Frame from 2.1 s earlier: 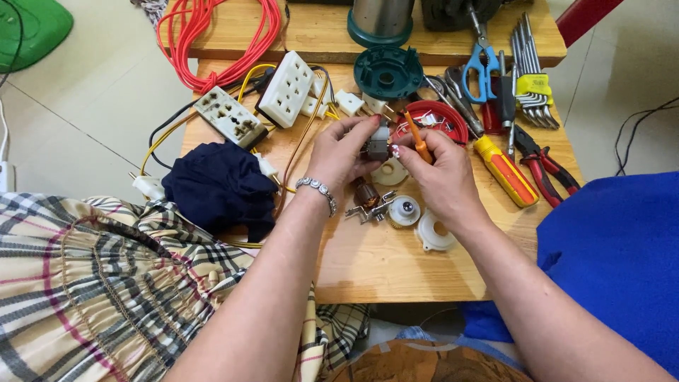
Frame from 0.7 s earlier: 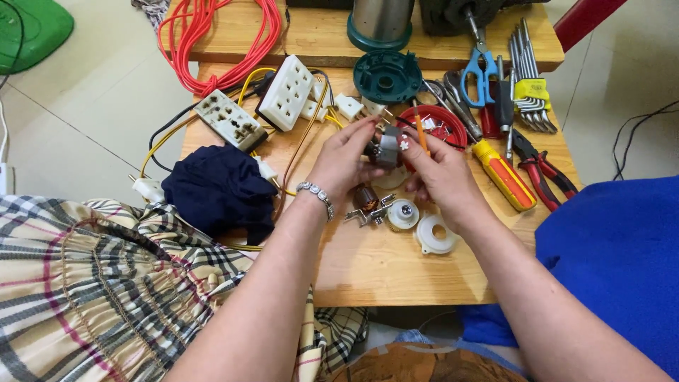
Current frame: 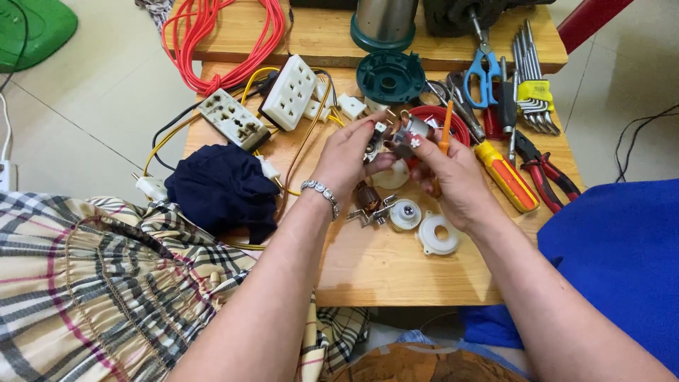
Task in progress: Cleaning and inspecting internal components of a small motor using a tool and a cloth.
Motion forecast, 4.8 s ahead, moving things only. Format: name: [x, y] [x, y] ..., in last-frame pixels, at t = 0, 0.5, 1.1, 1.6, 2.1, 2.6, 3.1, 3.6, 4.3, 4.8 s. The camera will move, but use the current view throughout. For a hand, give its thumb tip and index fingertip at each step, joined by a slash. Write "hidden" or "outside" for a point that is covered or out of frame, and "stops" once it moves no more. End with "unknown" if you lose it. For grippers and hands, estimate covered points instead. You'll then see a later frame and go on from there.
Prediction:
small orange tester screwdriver: [446, 133] [448, 135] [417, 146] [399, 159] [400, 160] [402, 165] [424, 143] [418, 155] [435, 151] [451, 144]
grey motor stator with copper coils: [411, 135] [418, 136] [398, 150] [384, 159] [385, 158] [378, 164] [361, 151] [354, 156] [355, 151] [355, 151]
small black and metal brush holder bracket: [375, 141] [345, 134] hidden hidden hidden hidden hidden hidden hidden hidden
left hand: [372, 122]/[384, 112] [360, 135]/[362, 122] [347, 159]/[353, 148] [371, 193]/[365, 185] [365, 178]/[357, 168] [378, 196]/[378, 148] [367, 180]/[363, 132] [359, 182]/[351, 140] [363, 163]/[357, 134] [363, 162]/[357, 134]
right hand: [412, 141]/[416, 140] [411, 148]/[423, 137] [389, 168]/[410, 128] [380, 181]/[391, 132] [378, 177]/[400, 130] [377, 182]/[393, 139] [408, 158]/[411, 140] [411, 165]/[410, 146] [427, 163]/[430, 156] [443, 163]/[447, 154]

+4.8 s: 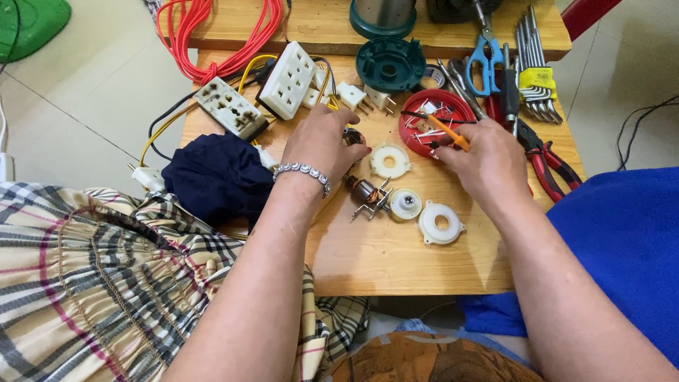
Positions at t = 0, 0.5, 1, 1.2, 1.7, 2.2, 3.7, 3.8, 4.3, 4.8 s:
small orange tester screwdriver: [450, 133] [435, 153] [411, 172] [431, 151] [406, 150] [434, 169] [423, 166] [427, 162] [437, 138] [450, 119]
white plastic gear with metal hub: [405, 204] [405, 204] [401, 199] [413, 177] [388, 158] [381, 160] stops
white plastic ring cover: [440, 223] [440, 223] [440, 223] [440, 223] [440, 223] [440, 223] [410, 206] [419, 200] [397, 184] [397, 184]
left hand: [361, 151]/[355, 123] [364, 141]/[356, 116] [362, 142]/[356, 119] [362, 143]/[355, 119] [364, 142]/[356, 118] [363, 143]/[355, 118] [320, 122]/[326, 120] [316, 121]/[322, 120] [315, 143]/[317, 133] [308, 145]/[316, 138]
right hand: [443, 152]/[446, 144] [429, 185]/[429, 176] [406, 202]/[407, 189] [425, 169]/[425, 175] [396, 166]/[400, 132] [437, 203]/[436, 192] [422, 202]/[422, 187] [435, 198]/[433, 178] [428, 169]/[429, 156] [458, 148]/[457, 127]

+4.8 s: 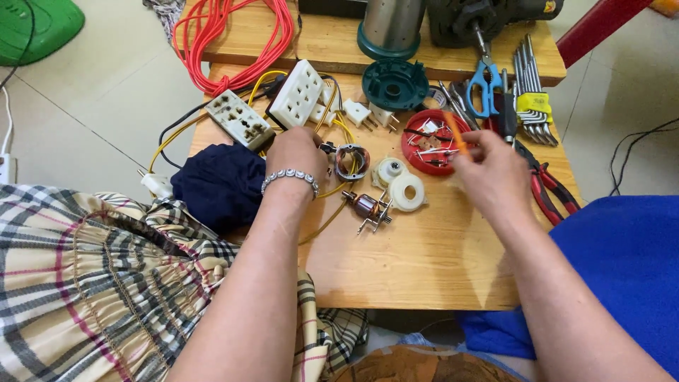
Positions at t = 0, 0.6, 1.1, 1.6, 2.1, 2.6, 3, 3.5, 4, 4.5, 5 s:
small orange tester screwdriver: [456, 135] [474, 186] stops
grey motor stator with copper coils: [351, 161] [351, 161] [351, 161] [364, 158] [378, 142] [382, 146] stops
small black and metal brush holder bracket: [328, 152] [318, 135] [319, 146] [325, 151] [354, 160] [346, 170] stops
white socket block with black base: [297, 93] [297, 93] [297, 93] [297, 93] [297, 93] [301, 90] [308, 88] [315, 81] [311, 86] stops
left hand: [313, 153]/[321, 146] [305, 136]/[310, 127] [306, 141]/[309, 132] [311, 146]/[321, 140] [341, 158]/[347, 151] [310, 126]/[284, 87] [326, 122]/[304, 91] [346, 130]/[326, 82] [347, 128]/[293, 56] [303, 105]/[266, 78] [364, 133]/[363, 106]
right hand: [459, 161]/[458, 142] [473, 159]/[480, 148] [375, 160]/[381, 146] [351, 170]/[376, 146] [368, 158]/[393, 128] [375, 168]/[392, 127] [380, 159]/[384, 146] [386, 162]/[386, 144] [397, 177]/[397, 148] [410, 152]/[408, 143] [408, 124]/[409, 120]

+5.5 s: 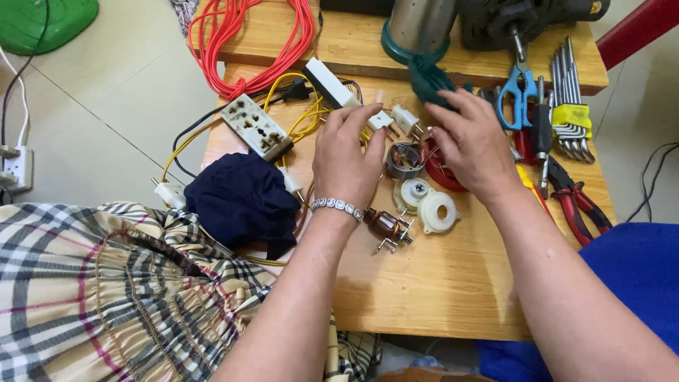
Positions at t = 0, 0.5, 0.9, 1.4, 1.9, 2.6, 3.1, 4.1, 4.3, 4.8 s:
round dark green motor end cap: [433, 83] [423, 136] [433, 145] [434, 151] [426, 157] [337, 96] [306, 74] [359, 100] [366, 105] [395, 143]
navy blue cloth: [243, 199] [243, 199] [243, 199] [243, 199] [243, 199] [243, 199] [228, 207] [354, 219] [356, 215] [296, 218]
left hand: [381, 135]/[380, 108] [383, 121]/[376, 133] [394, 142]/[388, 128] [392, 143]/[389, 129] [398, 140]/[394, 136] [295, 93]/[304, 97] [253, 72]/[271, 88] [315, 88]/[326, 96] [324, 91]/[332, 95] [361, 108]/[371, 120]
right hand: [435, 128]/[427, 106] [466, 137]/[472, 115] [484, 138]/[484, 129] [481, 145]/[480, 141] [472, 150]/[471, 143] [312, 224]/[328, 216] [359, 182]/[351, 167] [482, 142]/[460, 147] [465, 150]/[474, 129] [428, 160]/[441, 131]

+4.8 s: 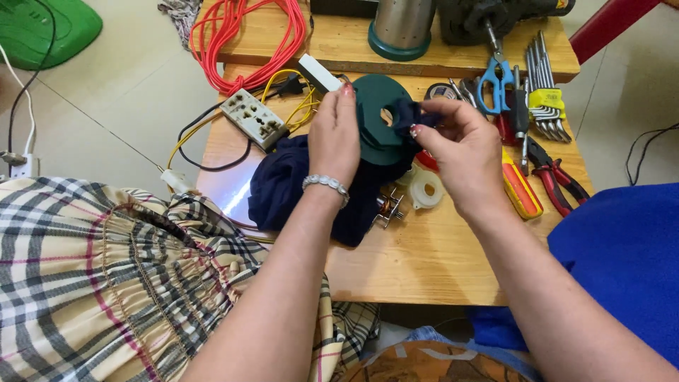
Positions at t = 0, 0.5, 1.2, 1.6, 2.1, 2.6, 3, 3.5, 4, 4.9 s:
round dark green motor end cap: [382, 119] [384, 106] [384, 123] [395, 151] [396, 152] [369, 116] [380, 127] [371, 109] [382, 127] [372, 125]
navy blue cloth: [292, 191] [294, 189] [297, 190] [347, 209] [347, 209] [351, 201] [351, 202] [356, 192] [345, 204] [354, 201]
left hand: [348, 87]/[360, 102] [360, 88]/[364, 111] [346, 87]/[360, 104] [386, 103]/[386, 126] [383, 100]/[384, 126] [328, 77]/[345, 98] [347, 86]/[359, 96] [319, 84]/[333, 92] [393, 106]/[371, 106] [361, 85]/[352, 92]
right hand: [413, 134]/[424, 106] [387, 129]/[382, 112] [436, 107]/[440, 92] [424, 120]/[424, 104] [412, 108]/[417, 98] [404, 140]/[411, 123] [414, 130]/[421, 116] [409, 130]/[405, 121] [430, 114]/[419, 102] [420, 119]/[433, 83]

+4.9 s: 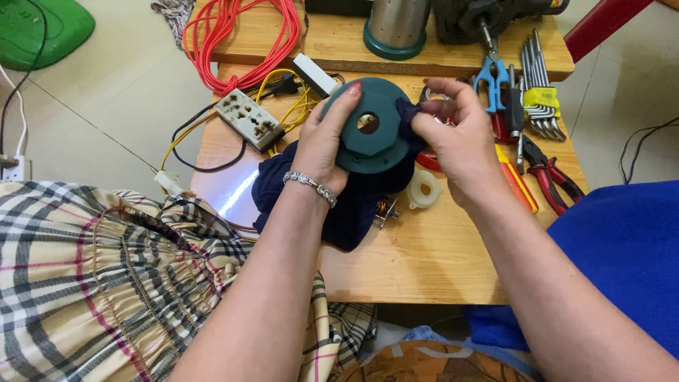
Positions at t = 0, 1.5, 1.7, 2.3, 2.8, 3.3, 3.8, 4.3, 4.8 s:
round dark green motor end cap: [367, 125] [360, 125] [376, 134] [383, 99] [380, 106] [380, 110] [377, 109] [376, 113] [374, 117]
navy blue cloth: [350, 202] [353, 198] [349, 204] [292, 190] stops
left hand: [356, 85]/[347, 92] [323, 82]/[330, 100] [362, 89]/[365, 100] [362, 80]/[364, 84] [358, 82]/[360, 86] [359, 76]/[365, 83] [350, 75]/[357, 88] [343, 78]/[354, 88] [351, 81]/[358, 96]
right hand: [415, 119]/[429, 82] [425, 110]/[430, 93] [411, 114]/[415, 85] [396, 121]/[394, 102] [404, 118]/[401, 106] [404, 115]/[403, 103] [399, 116]/[398, 104] [398, 115]/[397, 98] [387, 120]/[387, 101]

